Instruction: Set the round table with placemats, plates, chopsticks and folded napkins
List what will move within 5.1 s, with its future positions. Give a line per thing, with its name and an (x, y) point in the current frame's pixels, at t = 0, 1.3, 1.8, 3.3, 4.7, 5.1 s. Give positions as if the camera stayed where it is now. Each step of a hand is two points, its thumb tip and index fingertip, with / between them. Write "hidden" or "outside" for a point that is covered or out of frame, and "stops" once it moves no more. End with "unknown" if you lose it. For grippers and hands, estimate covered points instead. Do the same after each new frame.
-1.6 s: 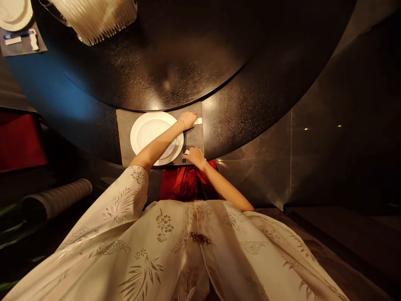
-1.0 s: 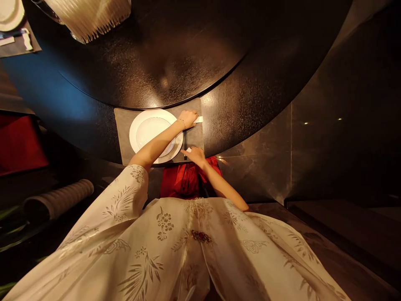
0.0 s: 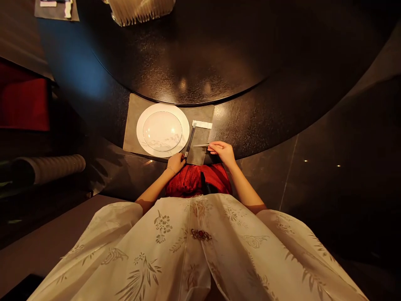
small white paper sachet: (201, 145) (194, 156) (193, 149) stops
clear plastic bag of wet wipes: (141, 10) (141, 10) (141, 10) outside (121, 56) (127, 55)
left hand: (184, 160)/(184, 158) (185, 166)/(185, 159) (153, 153)/(155, 147) (109, 19)/outside (77, 18)/(90, 19) (86, 40)/(91, 37)
right hand: (210, 145)/(209, 145) (198, 149)/(197, 148) (196, 144)/(196, 144) outside (112, 15)/(114, 15) (119, 10)/(120, 11)

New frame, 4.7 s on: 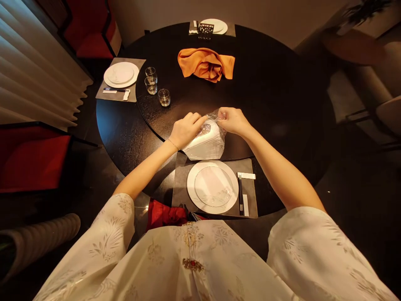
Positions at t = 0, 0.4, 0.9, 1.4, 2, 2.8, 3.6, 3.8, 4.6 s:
clear plastic bag of wet wipes: (206, 139) (210, 138) (205, 140) (208, 132) (207, 136) (194, 112) stops
left hand: (203, 127)/(205, 125) (203, 137)/(198, 133) (207, 133)/(202, 129) (186, 139)/(178, 139) (199, 149)/(187, 126) (188, 132)/(179, 120) (194, 137)/(186, 123) (192, 136)/(187, 127) (176, 164)/(182, 162)
right hand: (218, 122)/(218, 122) (221, 119)/(221, 119) (216, 122)/(216, 121) (231, 115)/(235, 118) (224, 117)/(228, 119) (176, 104)/(176, 104) (194, 135)/(195, 130) (193, 135)/(199, 125) (191, 155)/(199, 155)

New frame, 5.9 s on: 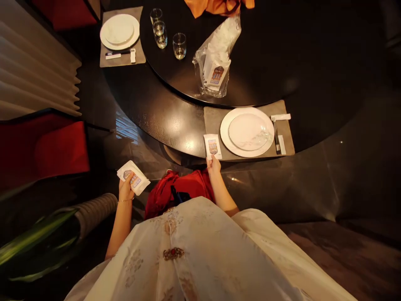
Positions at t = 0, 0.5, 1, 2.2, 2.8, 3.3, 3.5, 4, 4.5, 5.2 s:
white printed wet wipe packet: (212, 146) (194, 137) (157, 106) hidden hidden hidden hidden hidden hidden hidden
white printed wet wipe packet: (133, 177) (106, 152) (46, 72) outside outside outside outside hidden hidden hidden
white printed wet wipe packet: hidden hidden hidden (34, 28) outside outside outside outside outside outside
left hand: (135, 173)/(131, 170) (121, 153)/(119, 151) (102, 107)/(104, 107) (38, 30)/(43, 36) outside outside outside outside outside outside

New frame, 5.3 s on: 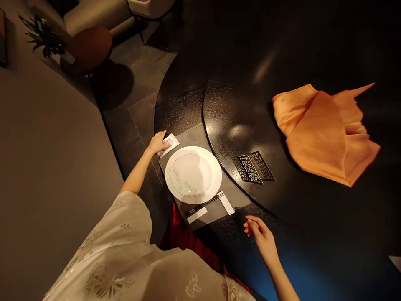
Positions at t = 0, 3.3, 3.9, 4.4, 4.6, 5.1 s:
orange cloth napkin: (326, 134) outside (309, 197) (315, 197) (318, 219) (285, 194)

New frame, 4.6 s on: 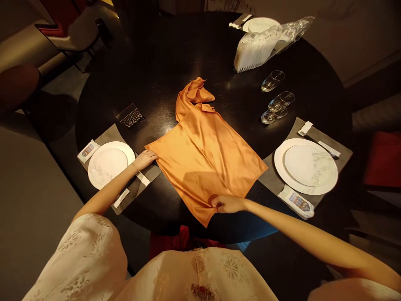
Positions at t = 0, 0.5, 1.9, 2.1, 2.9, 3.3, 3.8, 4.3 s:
orange cloth napkin: (206, 161) (197, 152) (201, 147) (200, 145) (200, 135) (203, 136) (203, 137) (201, 129)
left hand: (156, 158)/(159, 159) (148, 154)/(148, 156) (152, 151)/(150, 153) (153, 151)/(151, 153) (153, 147)/(154, 147) (181, 161)/(183, 151) (149, 152)/(153, 151) (151, 138)/(151, 138)
right hand: (221, 210)/(222, 208) (213, 129)/(213, 131) (209, 115)/(211, 110) (205, 144)/(207, 136) (238, 127)/(239, 127) (207, 164)/(205, 152) (257, 153)/(254, 152) (254, 140)/(257, 139)

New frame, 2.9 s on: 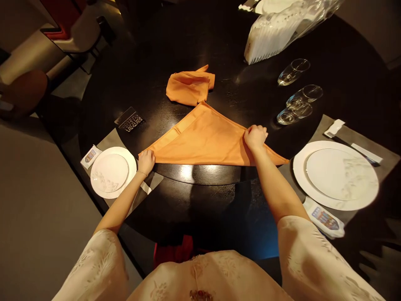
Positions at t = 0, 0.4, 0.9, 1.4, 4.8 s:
orange cloth napkin: (204, 140) (207, 142) (206, 142) (205, 134) (196, 138)
left hand: (153, 155)/(154, 154) (183, 170)/(185, 159) (149, 160)/(154, 158) (150, 145)/(151, 144) (148, 150)/(154, 145)
right hand: (247, 130)/(249, 130) (212, 173)/(210, 160) (270, 160)/(266, 159) (267, 144)/(270, 143) unknown

